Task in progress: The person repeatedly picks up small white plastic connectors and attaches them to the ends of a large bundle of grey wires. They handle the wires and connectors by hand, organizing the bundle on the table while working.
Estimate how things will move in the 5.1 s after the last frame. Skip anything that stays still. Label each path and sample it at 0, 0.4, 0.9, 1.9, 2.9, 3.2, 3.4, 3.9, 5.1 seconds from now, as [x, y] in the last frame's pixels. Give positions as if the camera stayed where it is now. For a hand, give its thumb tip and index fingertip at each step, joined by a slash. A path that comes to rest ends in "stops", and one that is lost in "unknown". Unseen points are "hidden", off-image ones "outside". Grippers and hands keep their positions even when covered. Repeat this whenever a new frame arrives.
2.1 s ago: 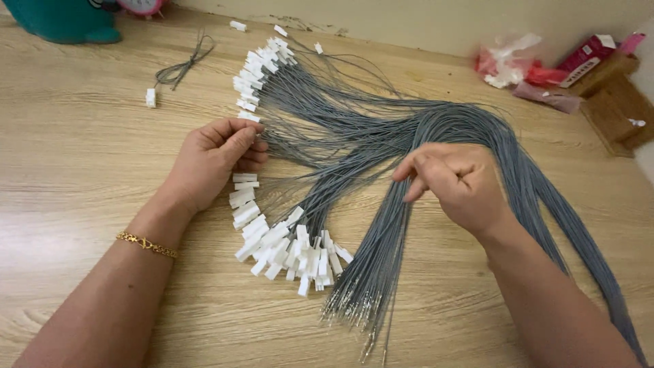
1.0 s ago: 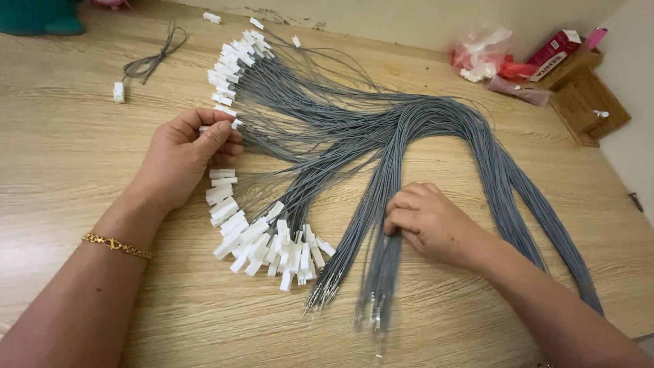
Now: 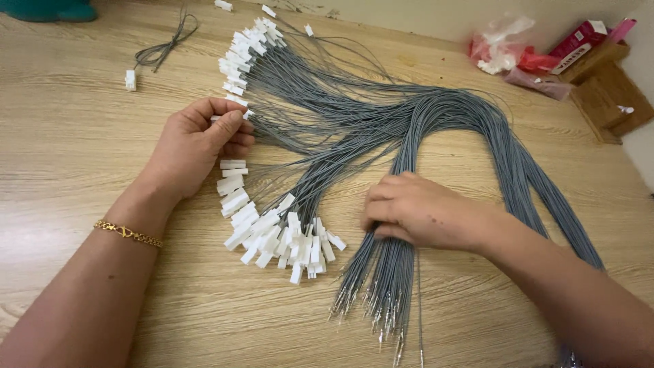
bundle of grey wires with metal tips: [401, 182] [403, 183] [403, 157] stops
small white plastic connector: [243, 116] [243, 115] [244, 113] [237, 107] [231, 106] [237, 110] [233, 109] hidden [232, 115]
few thin grey wire strands: hidden hidden [348, 174] [264, 113] [266, 107] [258, 113] [260, 103] [263, 105] [268, 112]
left hand: [236, 113]/[240, 110] [236, 113]/[241, 110] [237, 113]/[243, 113] [234, 116]/[240, 92] [239, 117]/[226, 83] [243, 123]/[232, 86] [241, 118]/[234, 89] [242, 114]/[249, 116] [224, 112]/[232, 97]
right hand: [374, 238]/[369, 229] [371, 258]/[372, 245] [353, 173]/[350, 177] [273, 114]/[265, 121] [276, 105]/[266, 109] [269, 113]/[259, 118] [271, 107]/[256, 108] [270, 110]/[266, 112] [277, 114]/[274, 119]

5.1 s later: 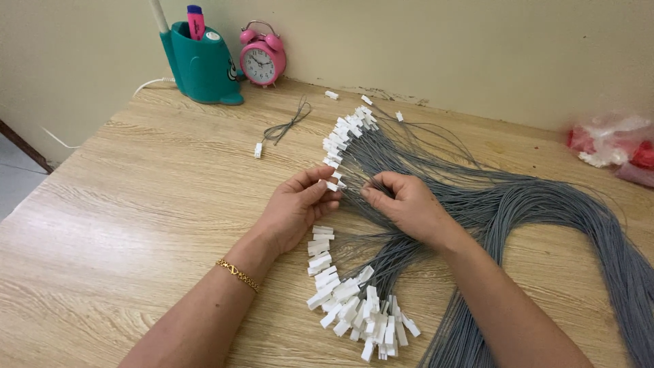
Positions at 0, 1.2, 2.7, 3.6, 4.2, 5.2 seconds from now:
small white plastic connector: [330, 185] [335, 186] [343, 190] [339, 189] [340, 181] hidden
small white plastic connector: hidden hidden hidden hidden [328, 214] [340, 189]
few thin grey wire strands: [362, 188] [362, 188] [357, 190] [353, 199] [352, 222] [357, 188]
left hand: [325, 183]/[332, 171] [326, 178]/[335, 178] [337, 183]/[342, 181] [335, 181]/[336, 172] [331, 181]/[340, 173] [336, 188]/[339, 181]
right hand: [370, 191]/[365, 194] [367, 189]/[366, 193] [361, 193]/[359, 194] [357, 202]/[355, 208] [351, 231]/[354, 231] [360, 187]/[360, 199]

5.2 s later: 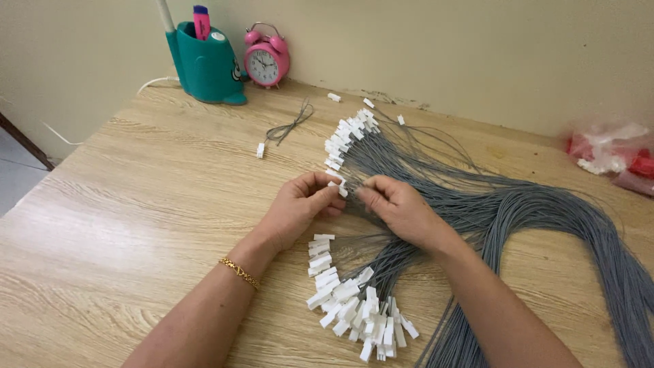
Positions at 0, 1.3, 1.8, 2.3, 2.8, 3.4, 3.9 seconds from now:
left hand: [338, 189]/[340, 182] [333, 179]/[338, 184] [331, 177]/[336, 186] [335, 176]/[338, 187] [336, 176]/[338, 187] [340, 179]/[339, 189] [341, 178]/[341, 184]
right hand: [361, 188]/[361, 200] [366, 196]/[364, 201] [370, 198]/[370, 201] [364, 197]/[365, 199] [360, 197]/[361, 198] [357, 196]/[356, 197] [360, 185]/[354, 191]

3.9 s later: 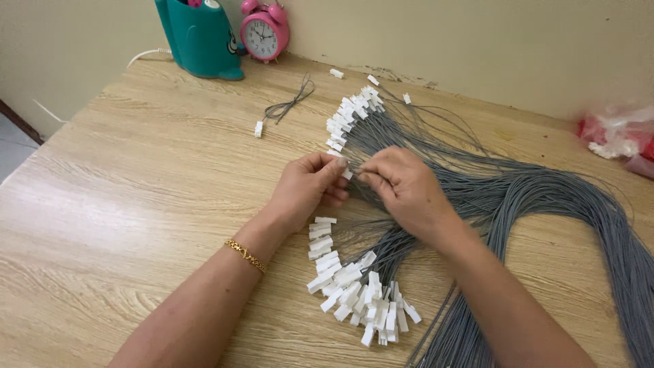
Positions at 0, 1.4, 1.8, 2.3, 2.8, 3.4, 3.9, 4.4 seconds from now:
small white plastic connector: [325, 220] [336, 190] [345, 177] [345, 179] [344, 182] [343, 176] stops
few thin grey wire strands: [358, 173] [357, 192] [358, 180] [358, 177] [356, 181] [362, 176] stops
right hand: [364, 166]/[357, 173] [356, 204]/[360, 201] [362, 184]/[365, 190] [364, 177]/[361, 190] [362, 180]/[356, 195] [366, 182]/[362, 185] [376, 179]/[373, 186] [372, 180]/[369, 189]

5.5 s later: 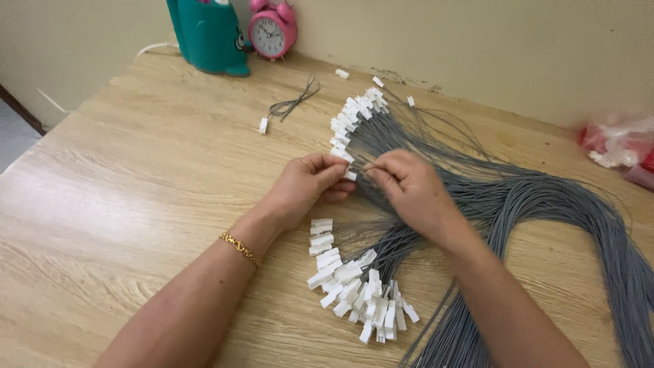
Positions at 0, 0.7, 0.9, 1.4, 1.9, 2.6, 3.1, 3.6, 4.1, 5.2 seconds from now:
small white plastic connector: [322, 223] [333, 196] [336, 188] [345, 169] [345, 168] [345, 168] [347, 172] [349, 174] [349, 175] [345, 164]
small white plastic connector: hidden hidden hidden [323, 215] [323, 215] [323, 215] [323, 215] [323, 215] [323, 215] [324, 195]
few thin grey wire strands: [366, 169] [349, 214] [356, 195] [366, 163] [364, 176] [370, 180] [367, 179] [364, 179] [359, 179] hidden
left hand: [343, 169]/[347, 166] [338, 165]/[345, 156] [336, 155]/[345, 156] [340, 161]/[347, 165] [337, 158]/[344, 159] [338, 159]/[344, 160] [340, 161]/[346, 163] [342, 165]/[347, 166] [342, 167]/[346, 166] [340, 155]/[343, 159]
right hand: [374, 169]/[369, 172] [346, 223]/[354, 223] [356, 199]/[359, 203] [375, 163]/[363, 170] [369, 178]/[364, 182] [378, 179]/[376, 190] [371, 179]/[370, 191] [368, 180]/[367, 192] [362, 178]/[361, 188] [364, 200]/[368, 202]

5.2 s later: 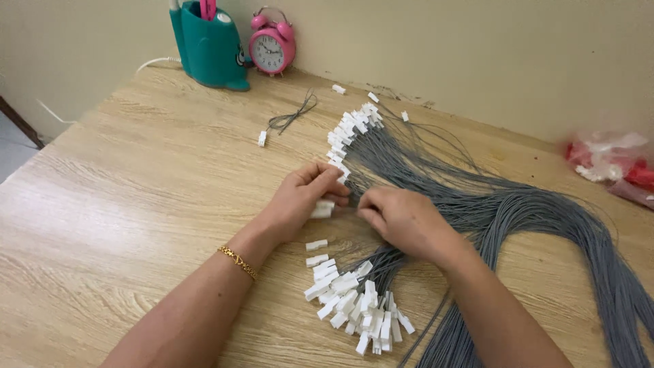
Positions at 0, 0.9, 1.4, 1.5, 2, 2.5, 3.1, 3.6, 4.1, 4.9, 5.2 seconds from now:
small white plastic connector: [323, 209] [346, 196] [343, 194] [344, 193] [334, 188] [333, 188] [331, 187] [332, 189] [333, 190] [337, 184] [339, 182]
few thin grey wire strands: [434, 319] [439, 310] [439, 310] [442, 306] [446, 291] [376, 202] [378, 192] [355, 183] [361, 184] stops
left hand: [337, 169]/[340, 173] [342, 182]/[341, 179] [342, 182]/[340, 181] [341, 181]/[341, 181] [341, 182]/[342, 183] [337, 178]/[343, 180] [337, 176]/[342, 178] [337, 178]/[340, 181] [331, 178]/[338, 175] [330, 172]/[337, 177] [329, 171]/[337, 177]
right hand: [360, 212]/[365, 215] [446, 305]/[442, 297] [442, 305]/[446, 294] [441, 304]/[444, 295] [449, 290]/[451, 289] [386, 209]/[379, 209] [387, 197]/[381, 201] [361, 186]/[357, 189] [365, 188]/[364, 188] [367, 190]/[365, 191] [368, 190]/[365, 194]

